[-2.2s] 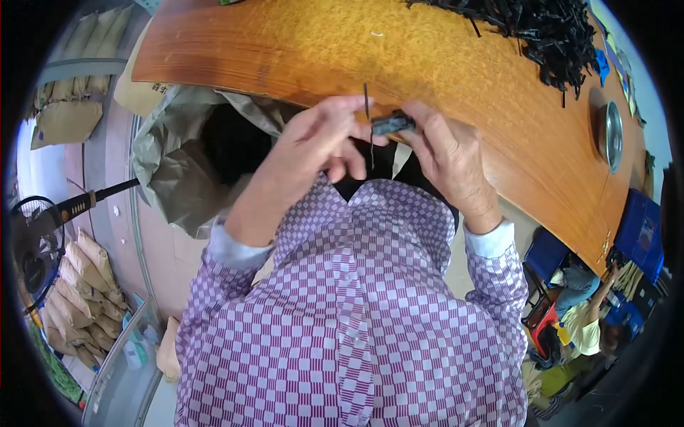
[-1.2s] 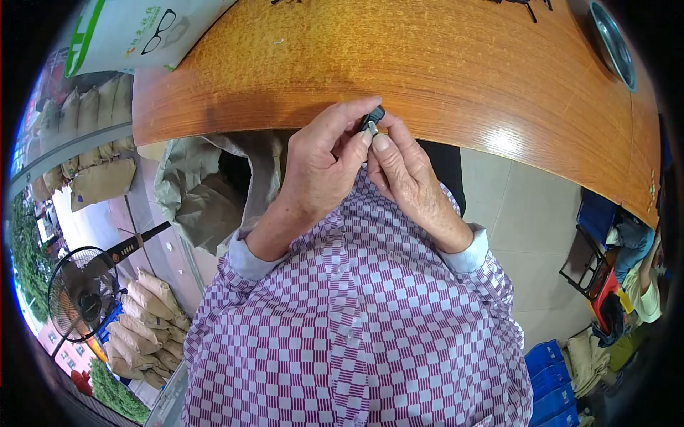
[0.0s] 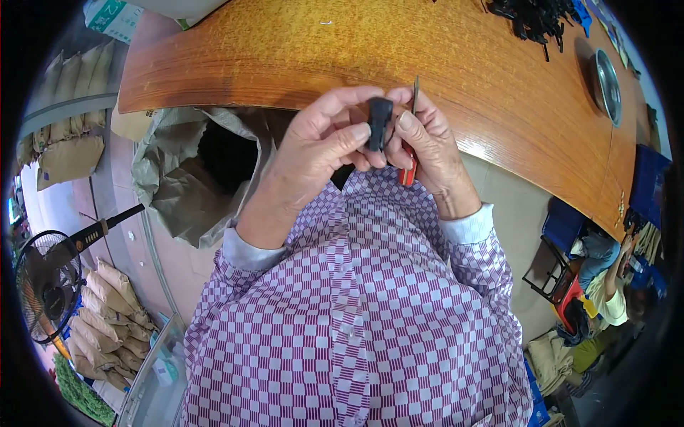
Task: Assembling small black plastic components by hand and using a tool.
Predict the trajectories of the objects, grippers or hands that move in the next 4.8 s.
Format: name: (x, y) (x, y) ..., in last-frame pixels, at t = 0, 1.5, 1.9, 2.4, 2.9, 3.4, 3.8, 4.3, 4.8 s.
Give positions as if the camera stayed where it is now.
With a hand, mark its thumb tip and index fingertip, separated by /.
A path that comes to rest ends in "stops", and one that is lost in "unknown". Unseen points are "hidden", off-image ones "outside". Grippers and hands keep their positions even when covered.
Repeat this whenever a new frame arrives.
red-handled screwdriver: (411, 133) hidden hidden hidden (478, 120) (453, 164) (427, 204) (389, 257) (368, 227)
small black plastic component: (378, 123) (392, 104) (366, 170) (367, 182) (367, 191) (328, 235) (335, 266) (330, 237) (331, 242)
small black plastic component: hidden hidden hidden hidden (462, 49) (381, 206) (377, 247) (364, 216) (363, 215)
left hand: (362, 124)/(372, 91) (399, 109)/(397, 98) (367, 143)/(371, 154) (385, 165)/(388, 176) (371, 175)/(378, 174) (337, 205)/(371, 190) (355, 243)/(387, 227) (361, 229)/(365, 198) (355, 222)/(365, 203)
right hand: (399, 110)/(387, 99) (451, 102)/(442, 95) (514, 30)/(527, 35) (522, 31)/(523, 34) (471, 55)/(466, 59) (400, 208)/(395, 197) (396, 237)/(383, 232) (388, 239)/(367, 206) (369, 238)/(351, 205)

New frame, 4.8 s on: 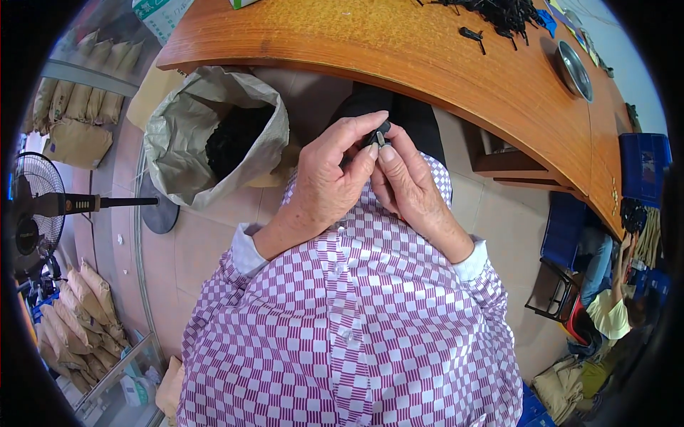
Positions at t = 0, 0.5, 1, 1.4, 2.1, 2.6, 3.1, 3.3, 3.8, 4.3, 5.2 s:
red-handled screwdriver: (383, 144) (389, 141) (409, 157) (407, 147) (360, 146) (412, 114) (452, 92) (419, 145) (408, 166) (384, 134) (402, 166)
small black plastic component: (344, 167) (344, 176) (344, 183) hidden hidden hidden hidden hidden hidden hidden hidden
small black plastic component: (378, 131) (363, 116) (376, 145) (378, 152) (348, 139) (235, 111) hidden hidden hidden hidden hidden
small black plastic component: (470, 34) (470, 34) (470, 34) (470, 34) (470, 34) (470, 34) (426, 46) (381, 102) (370, 121) (377, 126) (359, 114)
left hand: (369, 147)/(380, 113) (360, 134)/(363, 102) (367, 145)/(378, 121) (380, 170)/(385, 134) (354, 150)/(351, 127) (244, 117)/(236, 101) (354, 107)/(336, 55) (380, 131)/(382, 72) (369, 139)/(371, 98) (368, 135)/(379, 105) (355, 128)/(356, 97)
right hand: (386, 148)/(366, 128) (387, 144)/(373, 137) (391, 139)/(386, 136) (385, 150)/(383, 151) (364, 151)/(357, 152) (454, 58)/(462, 59) (434, 68)/(437, 82) (398, 119)/(401, 136) (409, 125)/(382, 136) (391, 137)/(373, 122) (389, 135)/(375, 136)

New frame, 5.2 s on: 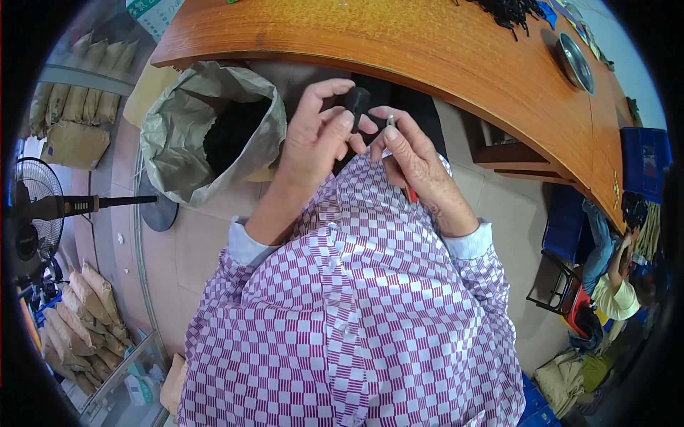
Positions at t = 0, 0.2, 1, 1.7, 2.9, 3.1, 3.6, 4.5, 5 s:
red-handled screwdriver: (401, 158) (413, 151) (424, 158) (420, 153) (367, 113) (352, 83) (389, 77) (443, 73) (436, 69)
small black plastic component: (356, 106) (359, 111) (392, 123) (396, 146) (361, 108) (277, 81) hidden hidden hidden
small black plastic component: hidden hidden hidden hidden hidden hidden outside (422, 42) (416, 58)
left hand: (352, 120)/(353, 88) (346, 116)/(349, 84) (363, 121)/(372, 91) (384, 158)/(392, 121) (358, 122)/(356, 98) (281, 100)/(279, 89) (248, 96)/(247, 82) (418, 37)/(417, 30) (417, 67)/(419, 48)
right hand: (387, 127)/(373, 128) (391, 135)/(384, 131) (404, 152)/(393, 124) (397, 139)/(393, 135) (366, 123)/(360, 132) (367, 88)/(363, 94) outside (422, 67)/(422, 66) (441, 65)/(422, 62)

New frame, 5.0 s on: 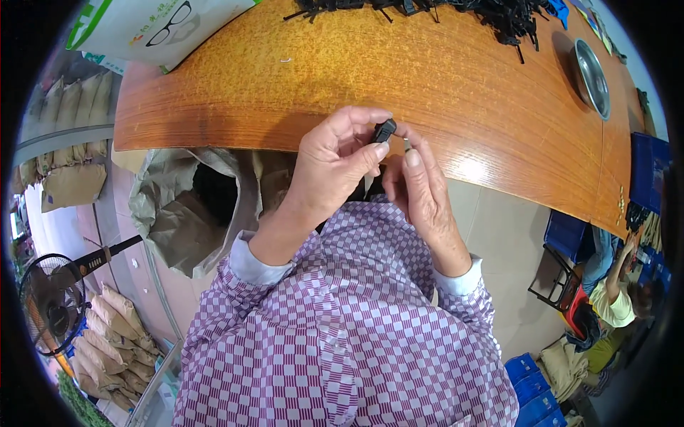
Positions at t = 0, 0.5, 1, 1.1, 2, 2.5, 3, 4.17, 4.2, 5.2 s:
red-handled screwdriver: (408, 147) (379, 147) (399, 171) (415, 172) (417, 168) (369, 148) (343, 132) hidden hidden hidden
small black plastic component: (383, 133) (372, 140) (374, 124) (368, 123) (384, 153) (356, 139) (329, 132) hidden hidden hidden
small black plastic component: hidden hidden hidden hidden hidden hidden hidden (362, 148) (362, 151) (356, 131)
left hand: (384, 147)/(387, 114) (370, 152)/(379, 119) (374, 139)/(375, 105) (369, 131)/(370, 97) (385, 169)/(396, 135) (359, 155)/(361, 131) (331, 145)/(328, 123) (335, 115)/(368, 122) (337, 119)/(370, 126) (350, 144)/(357, 112)
right hand: (412, 150)/(392, 130) (384, 150)/(369, 128) (394, 146)/(374, 129) (404, 145)/(389, 127) (397, 153)/(388, 158) (371, 155)/(366, 170) (347, 139)/(341, 150) (384, 140)/(373, 116) (384, 147)/(370, 122) unknown

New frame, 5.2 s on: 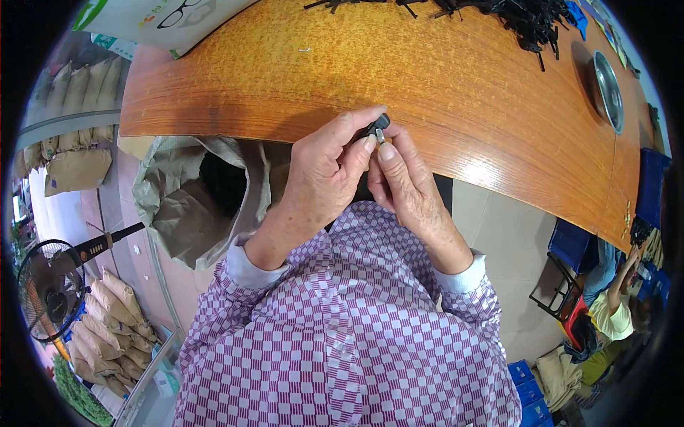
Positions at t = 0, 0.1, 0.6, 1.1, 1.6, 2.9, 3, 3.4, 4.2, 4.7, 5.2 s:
red-handled screwdriver: hidden hidden (389, 177) (429, 171) (424, 165) (366, 138) (359, 135) (377, 148) (409, 171) (385, 155) (381, 146)
small black plastic component: (375, 127) (375, 126) (382, 121) (369, 121) (387, 147) (353, 133) (345, 129) hidden hidden hidden hidden
small black plastic component: hidden hidden hidden hidden hidden hidden hidden (459, 11) (371, 131) (370, 140) (374, 140)
left hand: (368, 141)/(378, 108) (368, 140)/(379, 107) (365, 136)/(381, 109) (361, 121)/(368, 91) (380, 153)/(391, 116) (356, 146)/(355, 125) (346, 141)/(346, 122) (190, 182)/(184, 163) (369, 135)/(376, 102) (376, 155)/(376, 128) (370, 153)/(380, 130)

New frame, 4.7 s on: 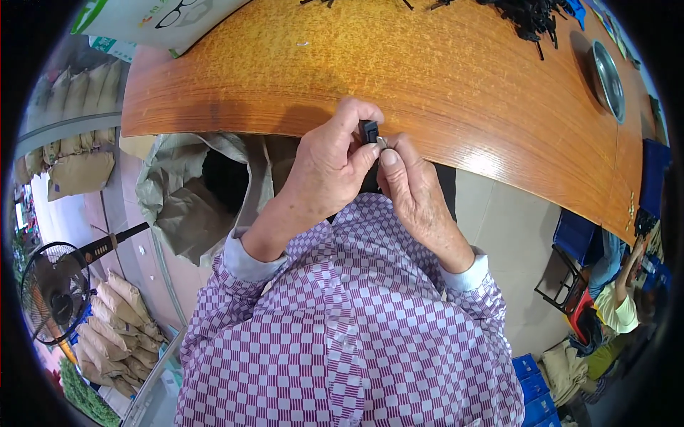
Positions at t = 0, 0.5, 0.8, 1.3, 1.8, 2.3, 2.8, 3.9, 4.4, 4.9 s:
red-handled screwdriver: (384, 145) (380, 137) (394, 132) (407, 146) (410, 151) (397, 185) (402, 182) (528, 100) (426, 172) (410, 173)
small black plastic component: (369, 131) (372, 131) (373, 123) (355, 138) (371, 148) (388, 132) (398, 128) hidden hidden hidden
small black plastic component: hidden hidden hidden hidden hidden hidden hidden (507, 54) (381, 125) (381, 127)
left hand: (375, 146)/(374, 119) (369, 144)/(377, 120) (375, 133)/(377, 108) (342, 130)/(368, 106) (379, 158)/(394, 128) (377, 145)/(390, 113) (385, 142)/(401, 113) (284, 143)/(272, 106) (380, 150)/(391, 97) (379, 142)/(382, 101)
right hand: (389, 150)/(380, 156) (382, 146)/(377, 153) (395, 140)/(381, 145) (387, 125)/(380, 112) (383, 142)/(373, 130) (405, 146)/(373, 137) (406, 144)/(378, 131) (513, 81)/(516, 96) (409, 137)/(408, 157) (416, 135)/(385, 129)

